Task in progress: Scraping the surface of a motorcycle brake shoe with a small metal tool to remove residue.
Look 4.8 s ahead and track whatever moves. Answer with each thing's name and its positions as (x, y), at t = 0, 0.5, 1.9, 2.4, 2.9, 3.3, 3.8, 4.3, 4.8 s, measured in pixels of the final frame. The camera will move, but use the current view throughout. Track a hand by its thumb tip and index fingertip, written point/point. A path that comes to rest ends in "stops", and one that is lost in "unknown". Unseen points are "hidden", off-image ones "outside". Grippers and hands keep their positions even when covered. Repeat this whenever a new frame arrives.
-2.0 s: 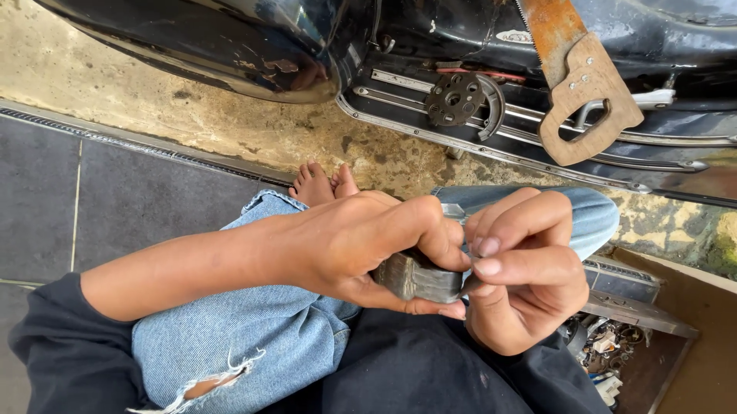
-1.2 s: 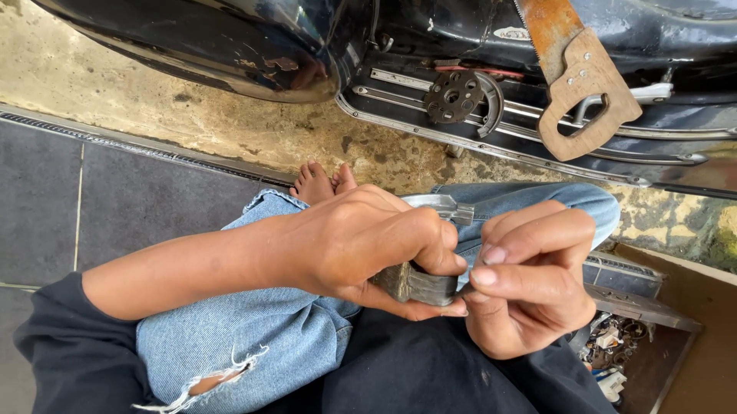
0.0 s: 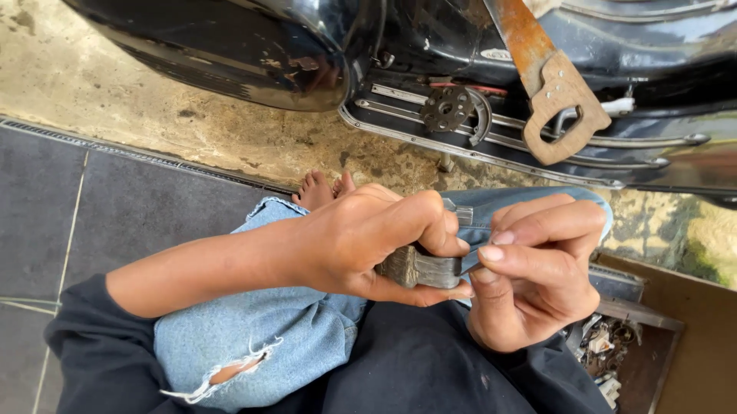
curved metal brake shoe: (419, 268) (377, 291) (422, 66) (458, 95) (461, 153) (442, 202) (431, 229) (426, 224) (428, 230)
small metal scraper blade: (471, 266) (421, 293) (599, 155) (560, 147) (521, 140) (518, 192) (490, 205) (464, 218) (469, 228)
left hand: (451, 292)/(441, 248) (411, 313)/(389, 282) (459, 96)/(429, 45) (429, 62)/(399, 54) (468, 170)/(461, 136) (453, 237)/(446, 186) (469, 262)/(455, 211) (466, 250)/(450, 201) (473, 260)/(458, 206)
right hand: (478, 259)/(486, 254) (435, 294)/(438, 283) (600, 139)/(623, 136) (531, 84)/(545, 76) (515, 150)/(526, 115) (526, 196)/(532, 167) (482, 222)/(485, 217) (480, 224)/(478, 218) (487, 227)/(483, 216)

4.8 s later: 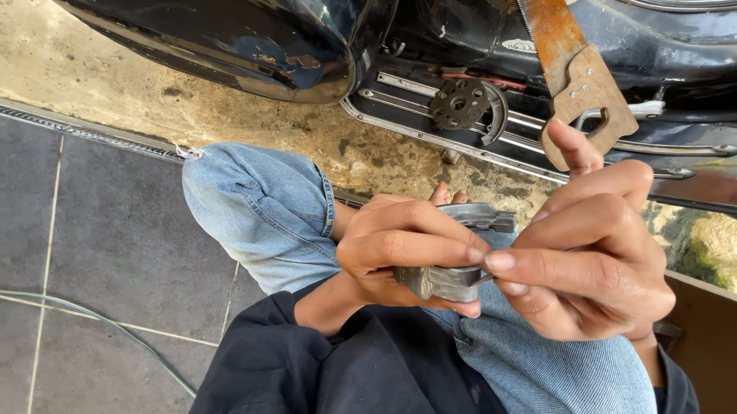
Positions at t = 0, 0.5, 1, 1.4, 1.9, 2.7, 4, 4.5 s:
curved metal brake shoe: (438, 279) (428, 265) (452, 176) (449, 180) (461, 187) (458, 189) (447, 189) (454, 194)
left hand: (486, 310)/(470, 258) (466, 286)/(440, 242) (479, 274)/(452, 236) (483, 267)/(453, 241) (491, 277)/(456, 242) (488, 293)/(448, 248) (480, 287)/(445, 250) (484, 316)/(453, 259)
right hand: (502, 279)/(497, 267) (470, 263)/(464, 248) (475, 243)/(472, 253) (480, 245)/(469, 253) (485, 261)/(472, 253) (484, 284)/(464, 271) (500, 301)/(462, 268) (492, 291)/(474, 268)

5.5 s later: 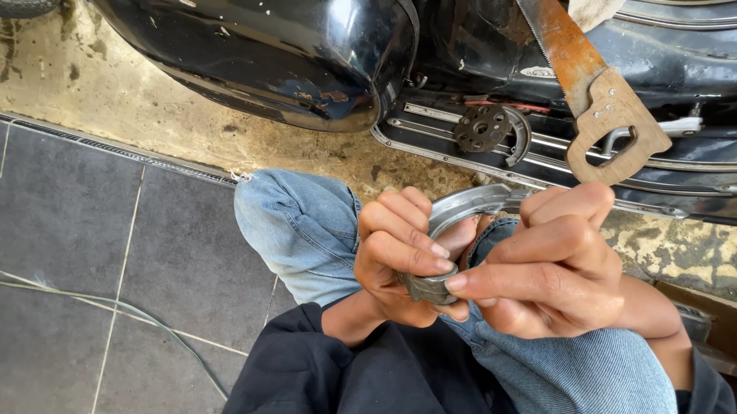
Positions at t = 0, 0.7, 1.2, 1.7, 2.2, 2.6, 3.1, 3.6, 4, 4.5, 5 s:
left hand: (467, 313)/(442, 268) (474, 294)/(442, 259) (486, 305)/(452, 268) (478, 297)/(444, 264) (479, 308)/(447, 267) (474, 302)/(444, 265) (475, 307)/(448, 266) (474, 311)/(446, 265) (476, 301)/(445, 261) (475, 293)/(438, 261) (469, 300)/(438, 260)
right hand: (478, 303)/(460, 280) (477, 292)/(462, 275) (485, 293)/(472, 280) (477, 290)/(467, 277) (483, 302)/(469, 280) (471, 287)/(467, 278) (474, 292)/(468, 277) (478, 299)/(469, 280) (476, 284)/(470, 273) (469, 276)/(468, 267) (473, 287)/(466, 275)

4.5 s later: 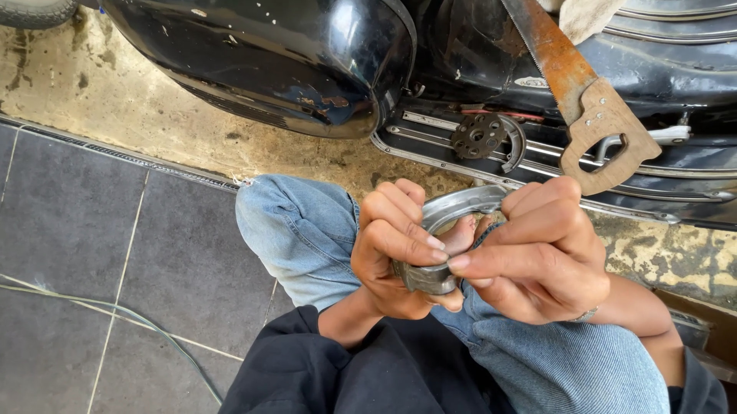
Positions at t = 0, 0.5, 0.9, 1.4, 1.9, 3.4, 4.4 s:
left hand: (468, 287)/(433, 257) (462, 294)/(433, 257) (450, 286)/(424, 251) (449, 284)/(422, 248) (461, 290)/(432, 253) (479, 296)/(448, 260) (476, 295)/(441, 260)
right hand: (464, 273)/(463, 264) (468, 283)/(461, 272) (455, 273)/(452, 264) (456, 272)/(453, 262) (461, 270)/(458, 263) (482, 280)/(477, 268) (474, 285)/(467, 272)

